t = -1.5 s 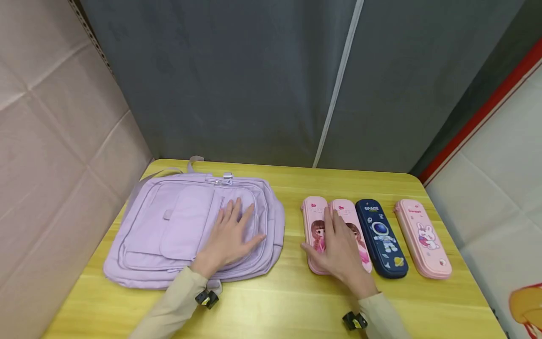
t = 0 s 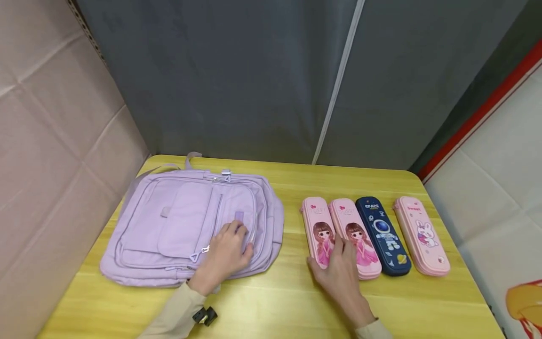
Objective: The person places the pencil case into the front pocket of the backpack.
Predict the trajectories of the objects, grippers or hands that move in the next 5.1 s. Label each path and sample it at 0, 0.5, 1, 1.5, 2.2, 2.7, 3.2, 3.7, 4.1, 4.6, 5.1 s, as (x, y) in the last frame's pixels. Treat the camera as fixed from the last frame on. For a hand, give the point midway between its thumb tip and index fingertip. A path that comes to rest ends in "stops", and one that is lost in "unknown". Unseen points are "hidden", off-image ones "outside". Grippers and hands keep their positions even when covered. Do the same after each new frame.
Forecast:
pink pencil case with girl picture: (322, 233) (324, 234) (321, 230) (312, 220) (261, 227) (237, 234) (227, 235) stops
left hand: (246, 240) (242, 235) (221, 218) (214, 216) (205, 213) (209, 212) (215, 213) (179, 209) (171, 206) (186, 197) (190, 191)
right hand: (325, 249) (330, 257) (332, 253) (327, 240) (282, 236) (258, 236) (248, 237) (252, 239) (252, 239) (251, 240) (260, 237)

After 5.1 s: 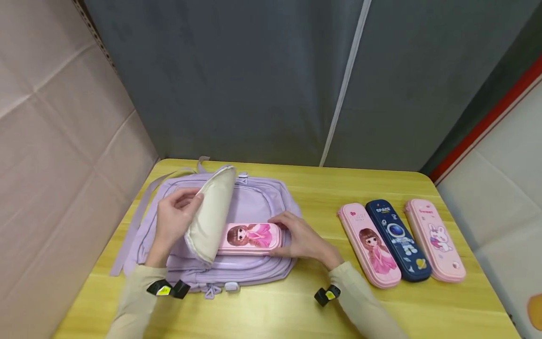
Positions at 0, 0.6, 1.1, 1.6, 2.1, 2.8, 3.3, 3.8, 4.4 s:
left hand: (199, 194) (202, 195) (208, 197) (208, 198) (212, 200) (195, 199) stops
right hand: (268, 240) (254, 237) (245, 237) (237, 235) (234, 233) (259, 227) (294, 223) (324, 225) (357, 236)

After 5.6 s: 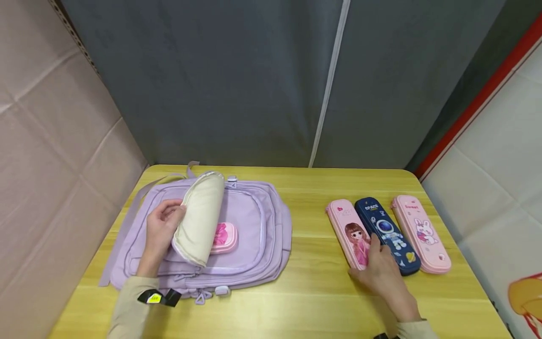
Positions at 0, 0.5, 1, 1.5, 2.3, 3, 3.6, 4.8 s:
pink pencil case with girl picture: (354, 234) (343, 221) (328, 220) (317, 215) (297, 214) (278, 213) (257, 213) (242, 211)
left hand: (181, 206) (183, 204) (187, 203) (189, 207) (193, 207) (198, 208) stops
right hand: (364, 255) (358, 244) (343, 240) (332, 234) (316, 229) (298, 222) (279, 215) (267, 210)

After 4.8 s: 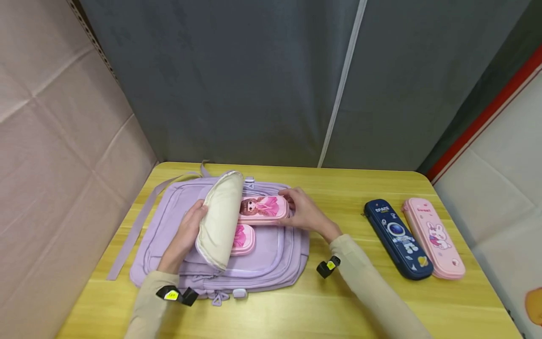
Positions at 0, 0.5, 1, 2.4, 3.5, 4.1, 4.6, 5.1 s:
right hand: (276, 210) (272, 208) (260, 209) (249, 209) (301, 199) (339, 205) (366, 215) (383, 223)

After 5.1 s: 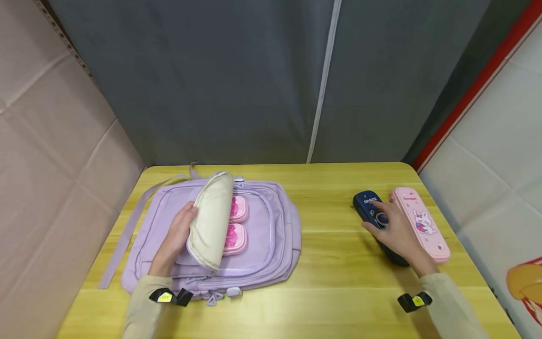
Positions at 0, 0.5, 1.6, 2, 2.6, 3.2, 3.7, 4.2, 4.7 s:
navy astronaut pencil case: (380, 221) (383, 227) (380, 221) (366, 211) (321, 209) (284, 216) (269, 225) (266, 226) (257, 224)
left hand: (198, 208) (195, 206) (188, 204) stops
right hand: (371, 214) (388, 231) (394, 244) (383, 229) (345, 220) (310, 221) (298, 226) (292, 226) (282, 221)

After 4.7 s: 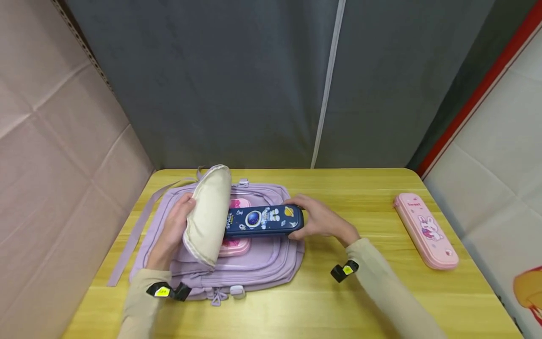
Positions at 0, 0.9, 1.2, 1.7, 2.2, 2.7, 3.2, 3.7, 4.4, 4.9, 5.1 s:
navy astronaut pencil case: (259, 221) (243, 225) stops
right hand: (284, 222) (271, 225) (277, 226) (269, 222) (260, 222) (251, 224) (251, 227) (268, 222) (322, 209) (349, 212) (359, 215)

